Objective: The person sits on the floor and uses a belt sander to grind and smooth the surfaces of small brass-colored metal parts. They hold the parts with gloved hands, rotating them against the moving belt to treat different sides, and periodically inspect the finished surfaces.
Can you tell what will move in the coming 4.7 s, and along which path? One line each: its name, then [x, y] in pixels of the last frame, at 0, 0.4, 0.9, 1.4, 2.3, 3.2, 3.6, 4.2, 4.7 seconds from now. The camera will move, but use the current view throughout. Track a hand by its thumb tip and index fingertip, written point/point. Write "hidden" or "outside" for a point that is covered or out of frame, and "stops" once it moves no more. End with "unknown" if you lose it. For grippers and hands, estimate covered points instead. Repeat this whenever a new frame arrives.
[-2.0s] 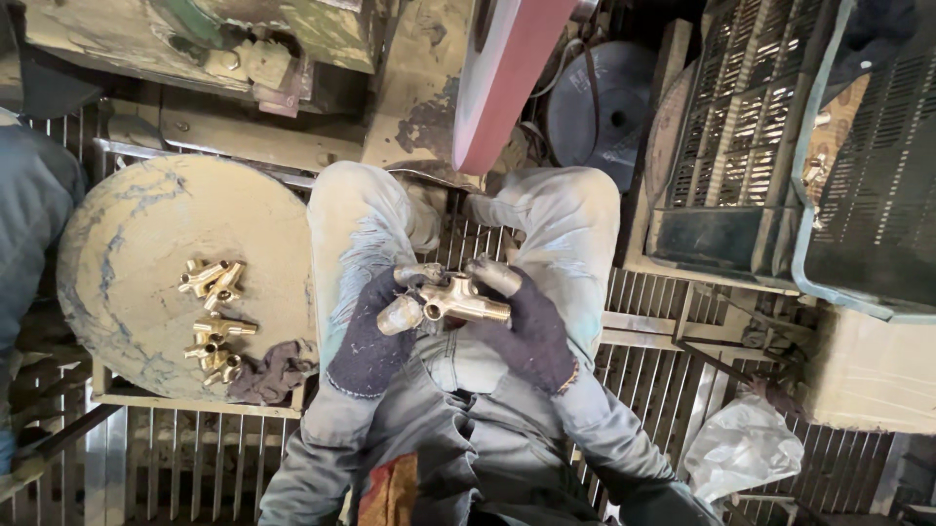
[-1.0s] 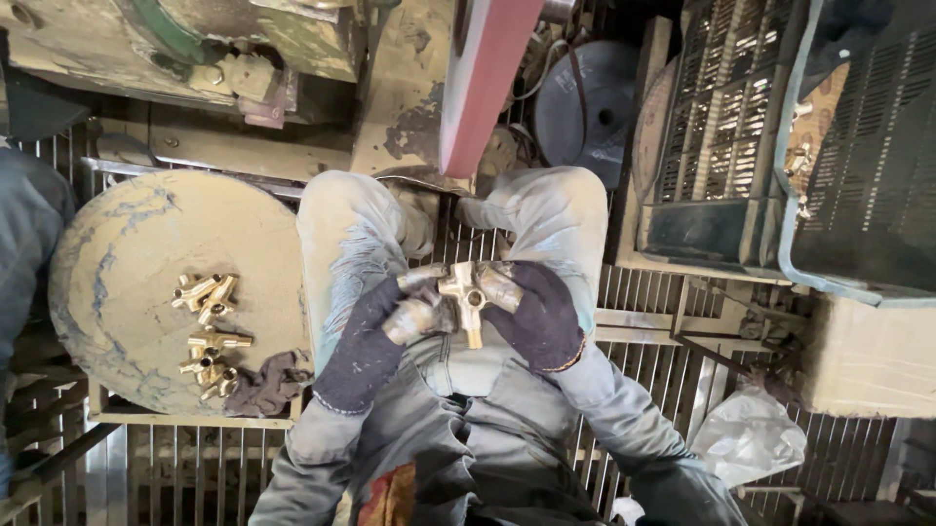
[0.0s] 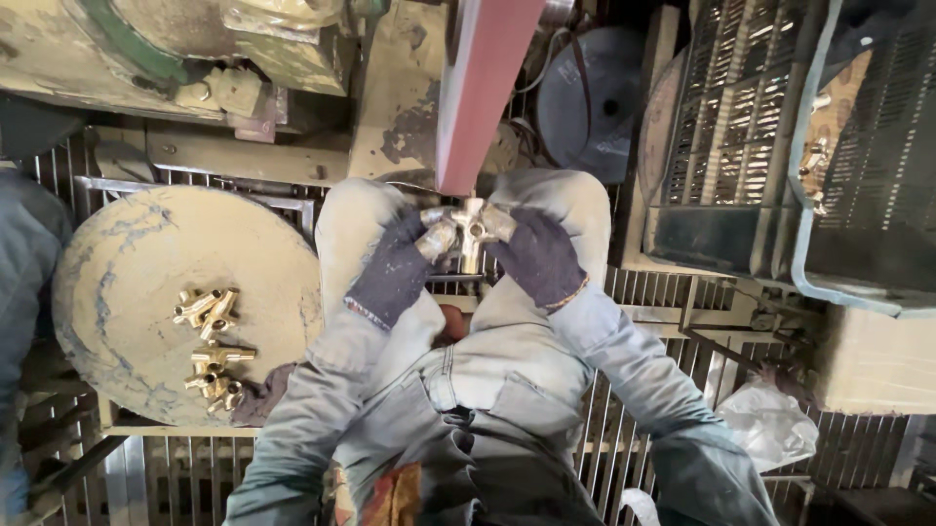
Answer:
brass multi-port fitting: [469, 228] [468, 212] [469, 199] [473, 190] [467, 200] [471, 280] [471, 277] [472, 237] [466, 208]
left hand: [445, 232]/[458, 217] [446, 211]/[449, 197] [442, 209]/[445, 191] [446, 210]/[449, 196] [443, 208]/[447, 197] [444, 320]/[444, 281] [443, 311]/[450, 277] [445, 255]/[460, 240] [445, 216]/[453, 203]
right hand: [491, 246]/[502, 226] [486, 223]/[491, 195] [470, 208]/[479, 180] [479, 195]/[482, 190] [483, 171]/[486, 200] [486, 297]/[492, 272] [480, 303]/[487, 278] [483, 257]/[489, 224] [474, 214]/[487, 190]

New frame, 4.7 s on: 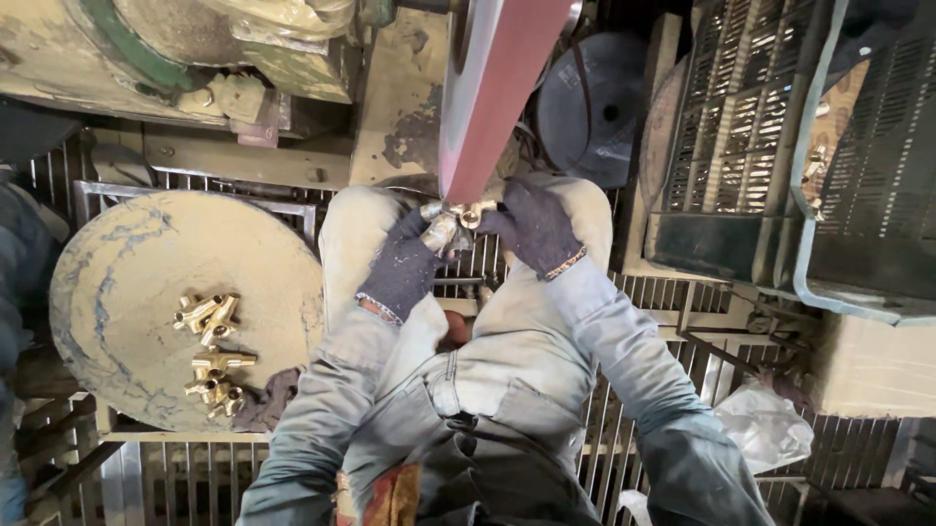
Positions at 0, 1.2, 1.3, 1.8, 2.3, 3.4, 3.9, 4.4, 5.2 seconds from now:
brass multi-port fitting: [468, 215] [467, 219] [471, 216] [468, 284] [491, 302] [468, 332] [478, 305] [478, 253] [464, 209]
left hand: [447, 223]/[455, 210] [446, 212]/[450, 201] [445, 210]/[449, 199] [441, 286]/[448, 261] [408, 297]/[411, 259] [424, 330]/[431, 309] [424, 303]/[432, 279] [446, 266]/[457, 246] [439, 215]/[451, 206]
right hand: [476, 221]/[490, 197] [487, 254]/[476, 190] [490, 253]/[475, 190] [483, 295]/[469, 282] [517, 314]/[477, 294] [479, 364]/[466, 288] [477, 329]/[486, 273] [469, 275]/[476, 230] [458, 225]/[470, 187]

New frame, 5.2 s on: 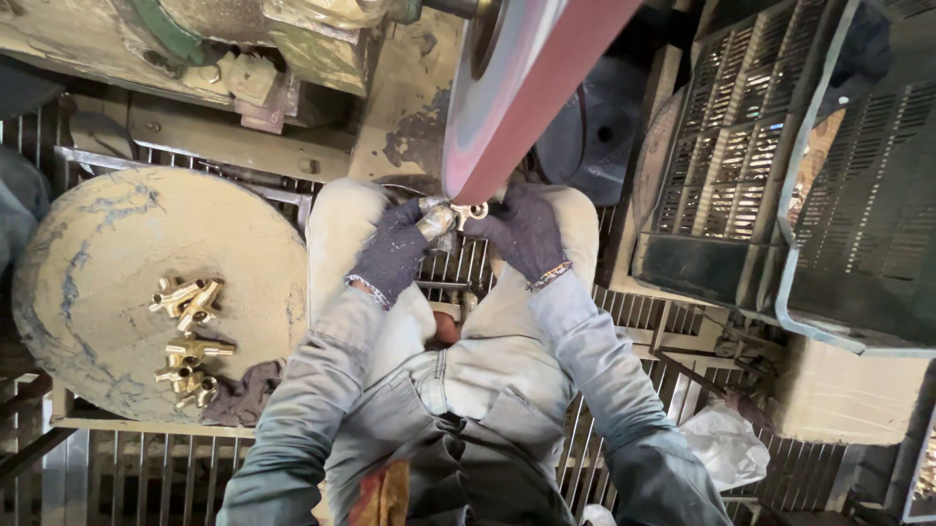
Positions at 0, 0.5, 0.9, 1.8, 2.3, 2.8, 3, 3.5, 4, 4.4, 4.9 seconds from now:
brass multi-port fitting: [468, 212] [473, 239] [484, 255] [480, 289] [475, 278] [474, 258] [483, 255] [485, 250] [482, 215] stops
left hand: [443, 215]/[453, 208] [450, 243]/[457, 233] [454, 278]/[468, 263] [461, 292]/[471, 261] [451, 261]/[461, 251] [448, 256]/[454, 247] [448, 265]/[459, 245] [456, 260]/[457, 241] [455, 225]/[459, 216] [455, 216]/[456, 208] [455, 229]/[456, 226]
right hand: [463, 225]/[476, 191] [482, 246]/[481, 221] [489, 270]/[490, 223] [491, 274]/[474, 255] [496, 260]/[475, 242] [483, 270]/[488, 242] [482, 265]/[492, 237] [482, 263]/[487, 234] [480, 228]/[484, 205] [471, 221]/[500, 213] [480, 237]/[479, 230]

